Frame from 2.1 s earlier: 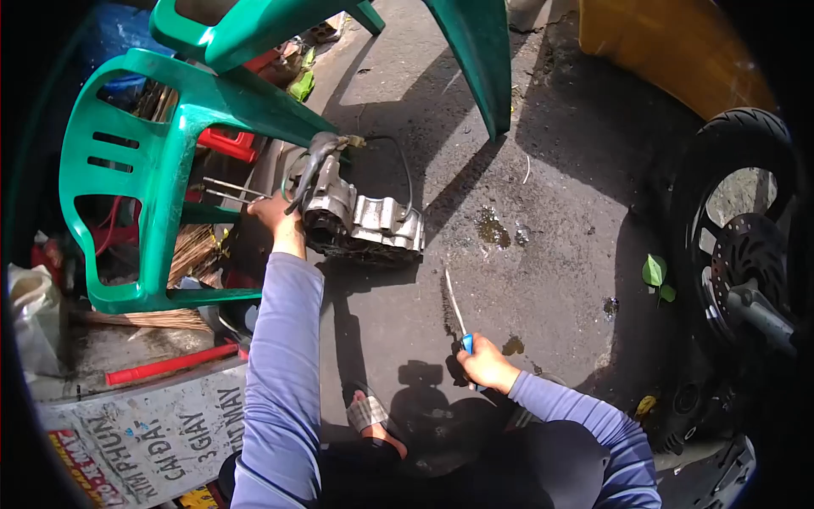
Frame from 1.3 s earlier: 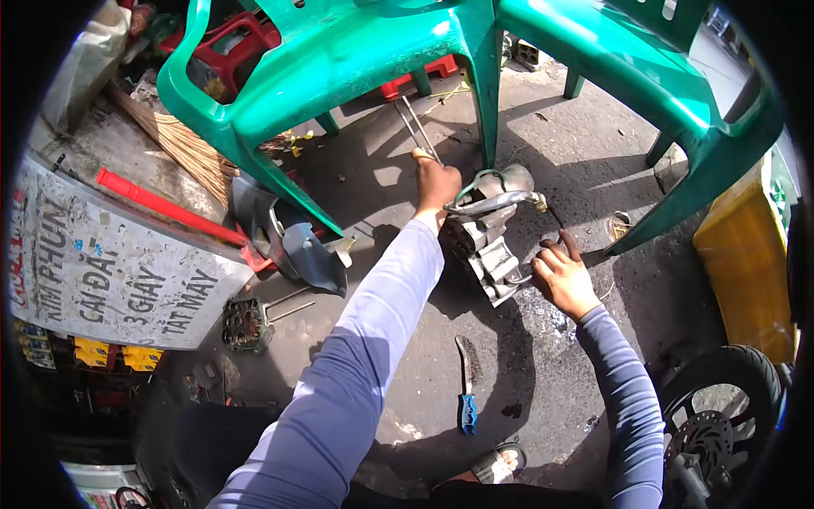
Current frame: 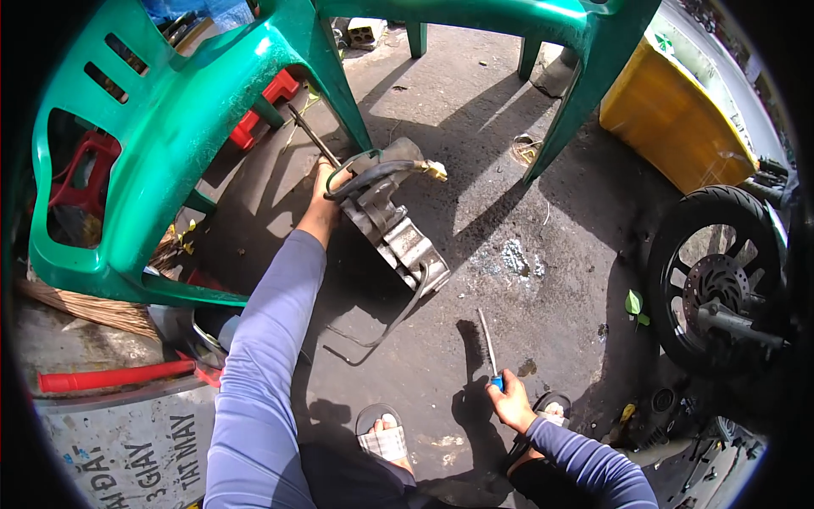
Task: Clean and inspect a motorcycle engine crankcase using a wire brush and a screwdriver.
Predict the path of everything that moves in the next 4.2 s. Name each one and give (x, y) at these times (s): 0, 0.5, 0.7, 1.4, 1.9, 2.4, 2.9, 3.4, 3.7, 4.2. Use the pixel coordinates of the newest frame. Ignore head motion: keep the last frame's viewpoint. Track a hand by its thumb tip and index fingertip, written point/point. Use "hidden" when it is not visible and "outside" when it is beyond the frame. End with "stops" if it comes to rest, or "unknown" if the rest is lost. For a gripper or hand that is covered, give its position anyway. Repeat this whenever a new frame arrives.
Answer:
metal engine crankcase: (388, 223) (376, 206) (366, 207) (381, 218) (390, 227) (393, 229) (389, 234) (388, 236) (415, 234) (406, 240)
blue-handled wire brush: (492, 361) (415, 244) (399, 251) (420, 268) (422, 273) (428, 267) (494, 269) (433, 279) (438, 268) (506, 281)
left hand: (351, 164)/(346, 164) (357, 147)/(370, 143) (326, 150)/(337, 156) (381, 166)/(358, 140) (391, 166)/(368, 150) (391, 168)/(367, 145) (374, 171)/(351, 148) (383, 171)/(361, 152) (421, 174)/(388, 147) (397, 167)/(364, 158)
right hand: (486, 382)/(497, 384) (423, 268)/(438, 263) (409, 274)/(423, 271) (422, 291)/(437, 279) (421, 296)/(437, 281) (422, 292)/(436, 278) (472, 283)/(477, 282) (437, 293)/(441, 299) (446, 293)/(445, 301) (513, 302)/(528, 297)

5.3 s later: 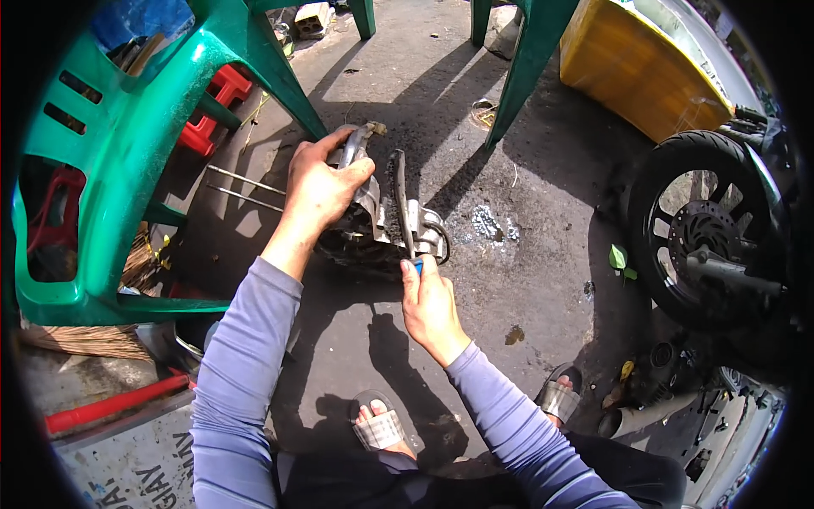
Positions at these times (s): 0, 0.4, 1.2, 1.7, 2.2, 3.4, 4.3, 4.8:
metal engine crankcase: (378, 224) (391, 222) (411, 220) (385, 223) (387, 230) stops
blue-handled wire brush: (410, 242) (443, 241) (459, 247) (517, 275) (531, 293) (368, 275) (366, 274) (374, 258)
left hand: (370, 168)/(352, 135) (385, 151)/(364, 126) (426, 147)/(401, 117) (370, 157)/(354, 128) (371, 183)/(361, 144) (340, 170)/(325, 148) (332, 161)/(326, 148) (340, 154)/(337, 143)
right hand: (411, 262)/(420, 270) (434, 253)/(433, 269) (443, 264)/(451, 275) (511, 296)/(497, 307) (522, 339)/(508, 347) (357, 322)/(368, 312) (365, 325)/(374, 302) (376, 302)/(388, 285)

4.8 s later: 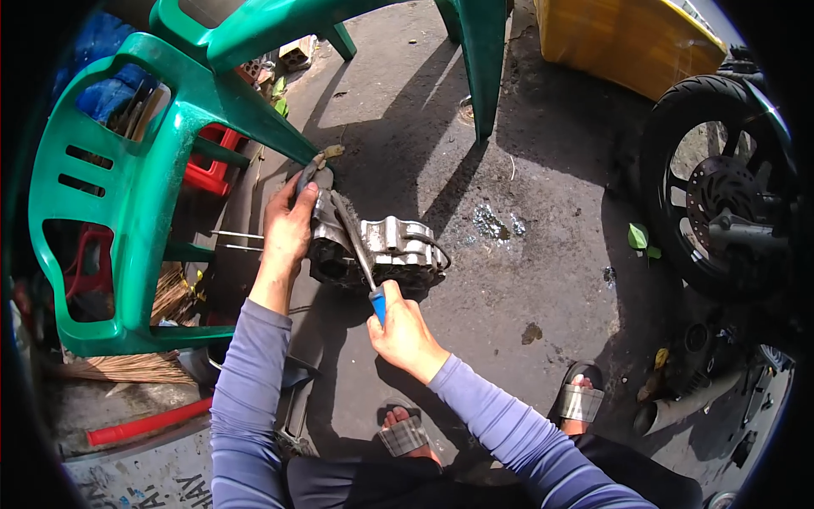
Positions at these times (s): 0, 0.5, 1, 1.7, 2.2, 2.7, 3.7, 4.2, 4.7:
blue-handled wire brush: (369, 274) (379, 294) (378, 277) (366, 263) (362, 302) (364, 298) (375, 281) (415, 296) (408, 291)
left hand: (316, 185)/(316, 173) (312, 183)/(315, 170) (306, 182)/(327, 172) (320, 191)/(317, 177) (315, 195)/(307, 181) (320, 201)/(310, 182) (314, 218)/(305, 196) (316, 209)/(308, 191) (350, 217)/(338, 189)
right hand: (376, 314)/(385, 297) (389, 334)/(398, 316) (387, 321)/(391, 297) (362, 305)/(375, 288) (354, 343)/(367, 326) (358, 345)/(369, 329) (361, 325)/(368, 321) (415, 321)/(406, 330) (401, 308)/(403, 330)

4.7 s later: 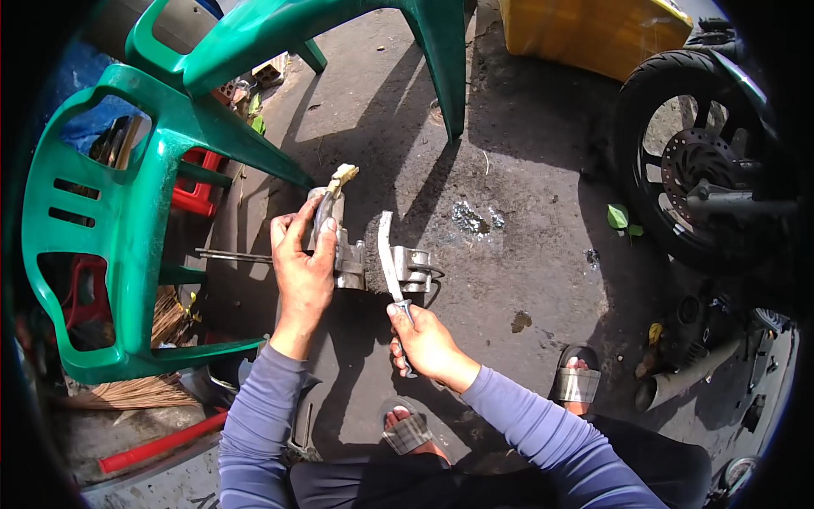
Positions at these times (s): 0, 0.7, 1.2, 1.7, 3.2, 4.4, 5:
metal engine crankcase: (356, 263) (355, 253) (346, 258) (329, 262) (378, 254) (357, 274) (376, 232)
blue-handled wire brush: (396, 290) (379, 290) (433, 287) (433, 286) (521, 264) (473, 252) (499, 233)
left hand: (333, 223)/(319, 197) (327, 197)/(309, 179) (304, 214)/(290, 195) (272, 218)/(271, 198) (375, 177)/(347, 154) (314, 332)/(298, 298) (305, 276)/(273, 245)
right hand: (389, 307)/(394, 328) (380, 319)/(394, 318) (427, 323)/(432, 319) (430, 324)/(435, 312) (552, 294)/(564, 279) (508, 271)/(500, 247) (524, 257)/(520, 235)

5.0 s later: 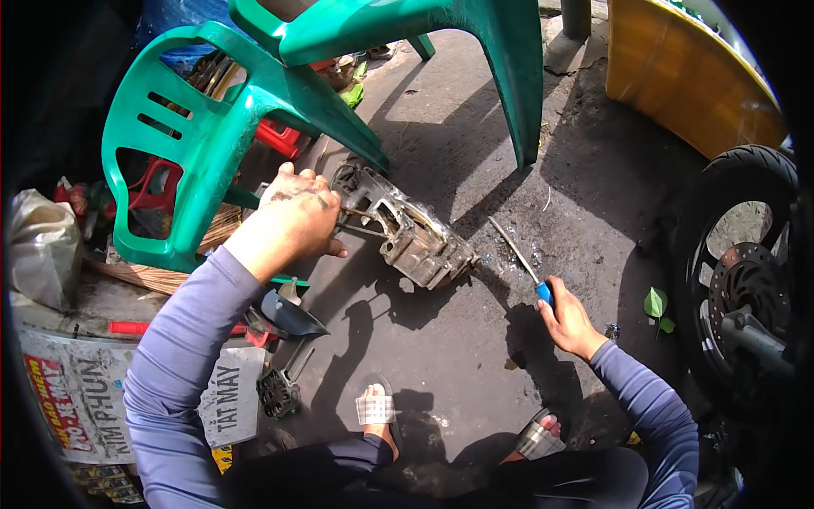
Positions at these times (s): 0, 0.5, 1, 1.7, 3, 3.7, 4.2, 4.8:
metal engine crankcase: (407, 229) (406, 214) (421, 216) (457, 214) (424, 216) (401, 211) (417, 215) (428, 208)
blue-handled wire brush: (529, 270) (532, 259) (462, 158) (500, 173) (571, 277) (517, 234) (506, 276) (476, 245)
left hand: (333, 244)/(317, 210) (302, 134)/(288, 93) (423, 121)/(437, 90) (479, 120)/(491, 102) (398, 131)/(407, 111) (363, 118)/(359, 109) (387, 107)/(374, 108) (441, 167)/(402, 155)
right hand: (543, 303)/(549, 280) (552, 286)/(564, 272) (478, 170)/(499, 171) (511, 187)/(528, 188) (584, 300)/(596, 293) (512, 263)/(534, 263) (496, 301)/(516, 303) (461, 265)/(481, 262)

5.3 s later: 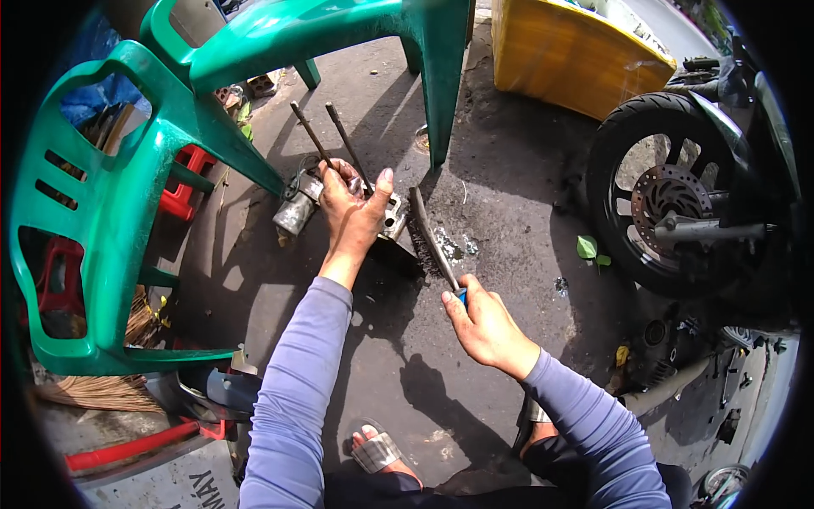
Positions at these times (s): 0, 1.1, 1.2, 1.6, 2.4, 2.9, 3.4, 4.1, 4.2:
metal engine crankcase: (379, 224) (387, 207) (392, 202) (381, 205) (358, 222) (338, 218) (340, 220) (363, 219) (363, 216)
blue-handled wire brush: (449, 274) (451, 295) (456, 297) (439, 291) (443, 263) (427, 277) (419, 236) (429, 291) (440, 293)
left hand: (394, 172)/(353, 175) (369, 143)/(348, 140) (374, 140)/(353, 140) (357, 152)/(340, 155) (305, 171)/(291, 172) (277, 168)/(270, 171) (290, 177)/(277, 170) (334, 177)/(317, 163) (337, 175)/(322, 161)
right hand: (446, 294)/(459, 290) (450, 316)/(460, 312) (455, 316)/(465, 314) (426, 310)/(428, 314) (434, 275)/(428, 283) (423, 291)/(416, 298) (420, 236)/(420, 260) (427, 304)/(445, 297) (441, 306)/(458, 300)

